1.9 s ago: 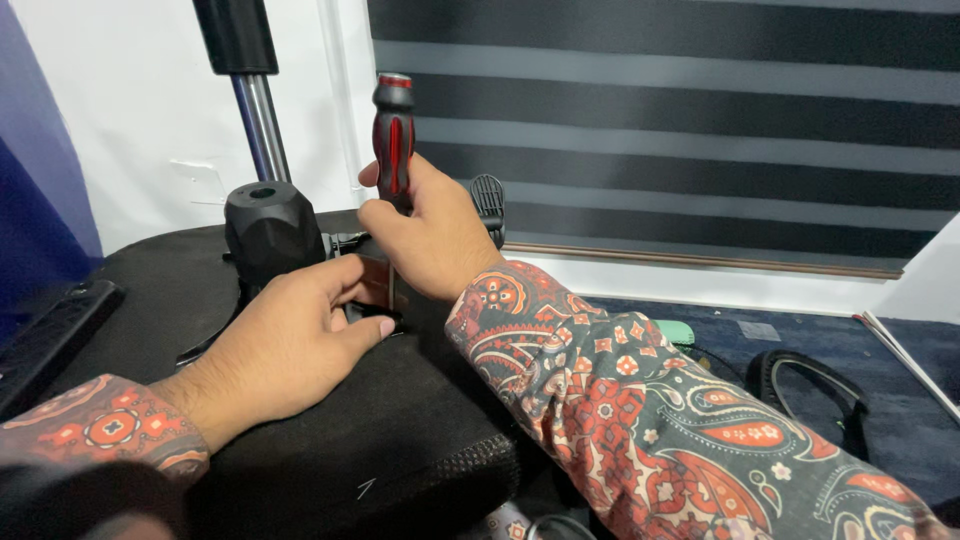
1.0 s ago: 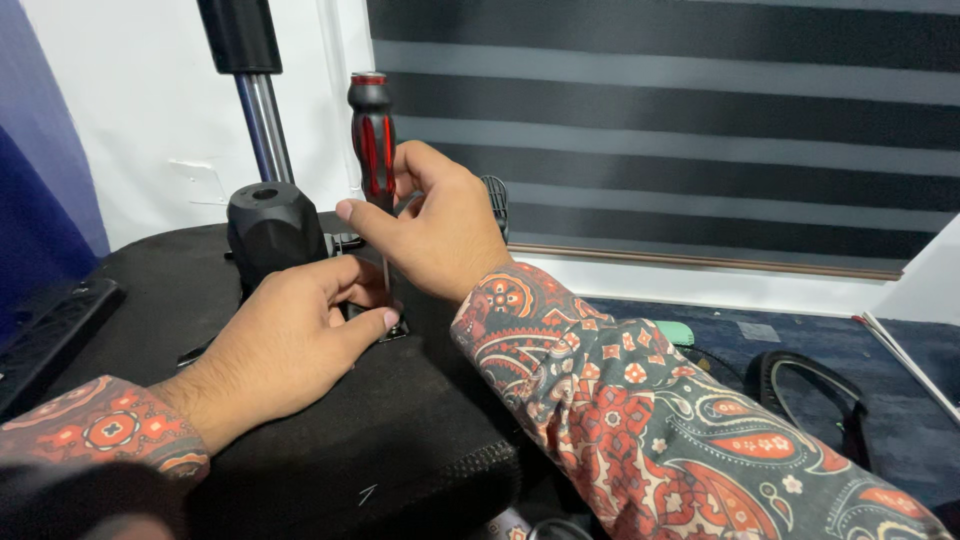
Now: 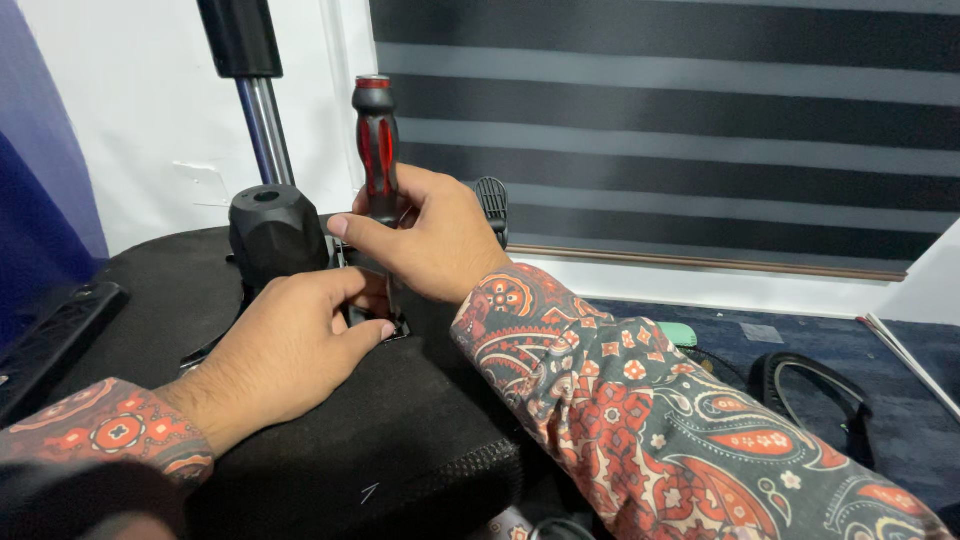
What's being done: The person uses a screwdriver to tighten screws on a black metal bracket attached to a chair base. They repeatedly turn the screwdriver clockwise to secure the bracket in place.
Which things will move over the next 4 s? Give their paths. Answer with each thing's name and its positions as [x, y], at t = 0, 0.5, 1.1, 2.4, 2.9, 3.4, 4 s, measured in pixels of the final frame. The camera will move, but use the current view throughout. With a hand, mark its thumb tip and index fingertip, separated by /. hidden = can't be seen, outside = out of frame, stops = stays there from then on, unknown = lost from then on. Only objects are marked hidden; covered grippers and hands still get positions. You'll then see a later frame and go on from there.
red and black screwdriver: [382, 183] [379, 185] [353, 185] [385, 183] [372, 182] stops
left hand: [391, 332]/[382, 321] [389, 311]/[377, 316] [386, 297]/[371, 310] [384, 306]/[379, 303] [394, 299]/[375, 313] [389, 298]/[381, 304] [386, 289]/[382, 287]
right hand: [335, 229]/[361, 220] [348, 228]/[357, 214] [336, 243]/[345, 214] [357, 233]/[363, 198] [353, 241]/[356, 210] [343, 240]/[363, 230] [345, 238]/[374, 227]

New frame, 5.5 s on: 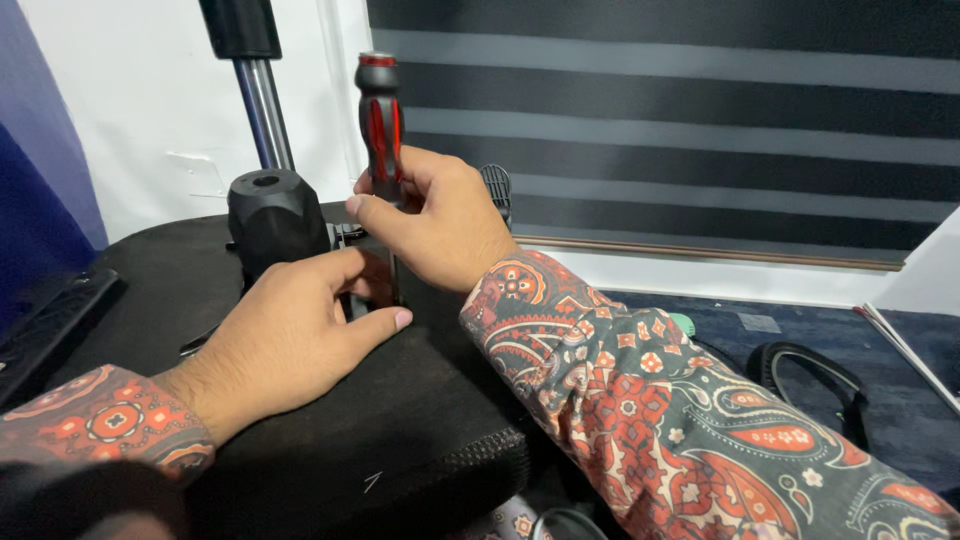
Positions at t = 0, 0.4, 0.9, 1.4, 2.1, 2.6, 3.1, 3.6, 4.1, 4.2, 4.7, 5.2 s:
red and black screwdriver: [386, 165] [387, 164] [391, 165] [377, 165] [402, 159] [407, 160] [438, 155] [398, 241] [400, 241] [415, 198] [429, 144] [401, 158]
left hand: [402, 320]/[378, 302] [406, 320]/[388, 300] [407, 323]/[385, 307] [392, 309]/[386, 296] [401, 321]/[388, 301] [392, 327]/[386, 317] [394, 319]/[398, 296] [399, 326]/[378, 316] [385, 322]/[390, 267] [390, 318]/[390, 254] [383, 317]/[390, 271] [377, 289]/[383, 276]
right hand: [352, 205]/[362, 196] [349, 198]/[367, 198] [354, 199]/[366, 193] [354, 201]/[384, 166] [376, 180]/[396, 154] [383, 178]/[406, 161] [402, 164]/[418, 162] [388, 296]/[402, 276] [391, 276]/[408, 264] [395, 220]/[409, 229] [400, 133]/[405, 156] [370, 157]/[383, 171]

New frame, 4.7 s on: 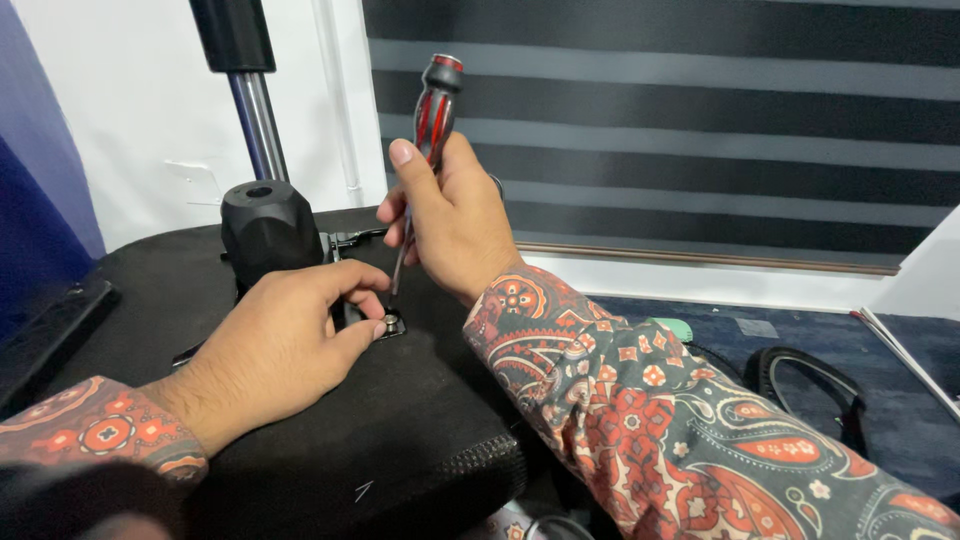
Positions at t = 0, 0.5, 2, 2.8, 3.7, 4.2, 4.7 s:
red and black screwdriver: [427, 156] [400, 170] [386, 177] [379, 181] [368, 176] stops
left hand: [382, 328]/[388, 281] [376, 300]/[382, 287] [394, 295]/[397, 296] [387, 291]/[373, 308] [384, 285]/[375, 296] [384, 288]/[380, 276] [395, 295]/[380, 285]
right hand: [399, 146]/[403, 168] [369, 169]/[382, 183] [369, 227]/[364, 176] [355, 238]/[364, 199] [358, 237]/[366, 216] [360, 235]/[365, 214] [363, 236]/[365, 203]

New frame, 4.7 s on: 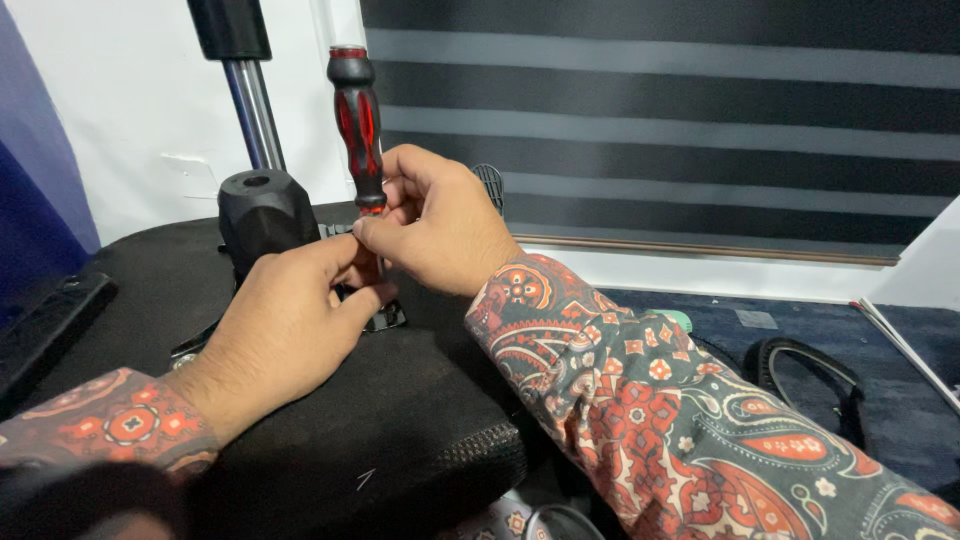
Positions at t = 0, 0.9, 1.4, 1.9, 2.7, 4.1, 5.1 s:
red and black screwdriver: [366, 165] [381, 168] [369, 168] [403, 149] [412, 158] [406, 249] [395, 256]
left hand: [392, 287]/[376, 277] [381, 291]/[384, 276] [392, 307]/[378, 288] [397, 322]/[381, 296] [396, 322]/[380, 310] [394, 324]/[375, 311] [375, 316]/[375, 286]
right hand: [360, 228]/[361, 194] [363, 231]/[362, 200] [350, 228]/[356, 190] [373, 197]/[385, 153] [386, 187]/[392, 164] [384, 312]/[410, 283] [372, 308]/[399, 274]

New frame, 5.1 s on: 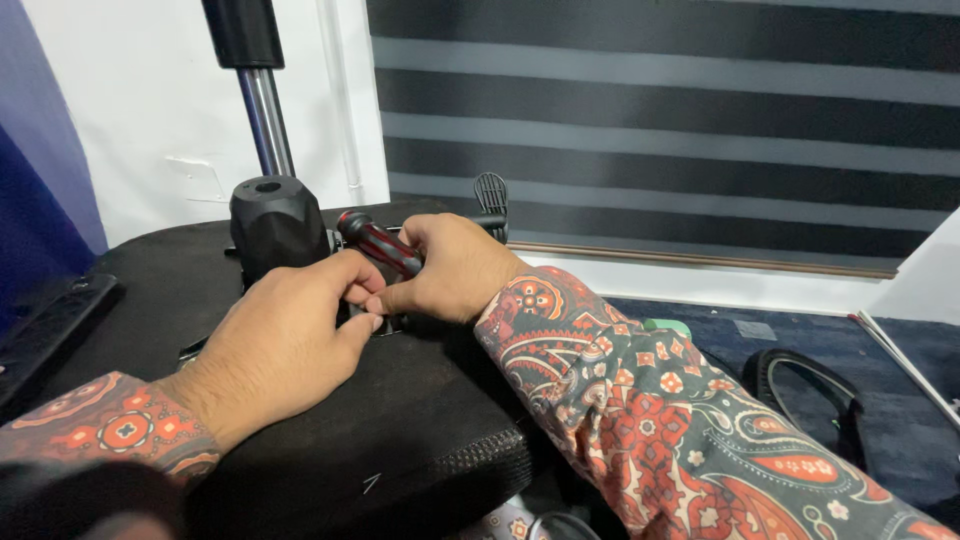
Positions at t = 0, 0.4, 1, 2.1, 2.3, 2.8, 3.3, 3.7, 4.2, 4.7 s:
red and black screwdriver: [399, 258] [395, 258] [393, 259] [397, 267] [394, 267] [398, 263] [402, 266] [400, 264] [400, 268] [404, 224]
left hand: [378, 318]/[378, 288] [360, 300]/[373, 281] [365, 297]/[371, 287] [378, 321]/[382, 293] [374, 315]/[377, 293] [369, 315]/[380, 297] [364, 314]/[366, 283] [365, 311]/[365, 281] [365, 309]/[360, 290] [379, 295]/[349, 281]
right hand: [375, 310]/[402, 276] [383, 311]/[391, 276] [377, 321]/[382, 280] [390, 327]/[388, 285] [385, 330]/[386, 289] [395, 328]/[389, 286] [389, 330]/[401, 290] [387, 329]/[395, 288] [384, 329]/[399, 291] [358, 275]/[392, 251]

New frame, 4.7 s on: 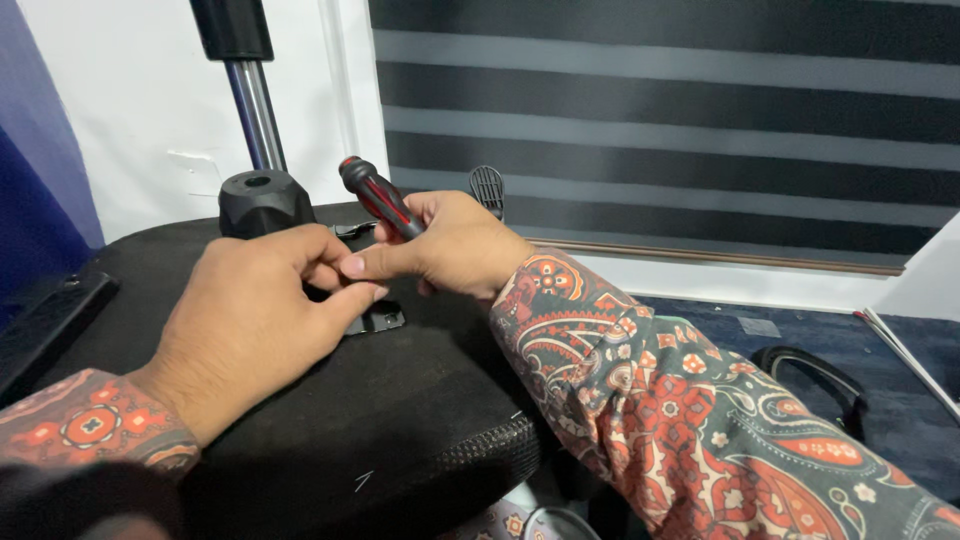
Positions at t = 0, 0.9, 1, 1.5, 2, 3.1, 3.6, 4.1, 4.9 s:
red and black screwdriver: [401, 219] [429, 155] [417, 157] [438, 162] [455, 183] [457, 176] [446, 157] [434, 152] [363, 156]
small metal screw: hidden [360, 287] [355, 290] [368, 294] hidden [379, 307] [385, 311] stops
left hand: [376, 290]/[345, 275] [378, 301]/[372, 290] [371, 301]/[376, 286] [387, 308]/[376, 294] [389, 304]/[384, 284] [382, 312]/[377, 294] [371, 323]/[378, 303] [385, 314]/[378, 292] [390, 285]/[377, 299]
right hand: [354, 270]/[389, 246] [416, 119]/[401, 146] [401, 122]/[386, 140] [420, 126]/[411, 151] [443, 136]/[433, 174] [439, 134]/[430, 177] [430, 122]/[421, 149] [412, 122]/[411, 149] [332, 178]/[342, 182]

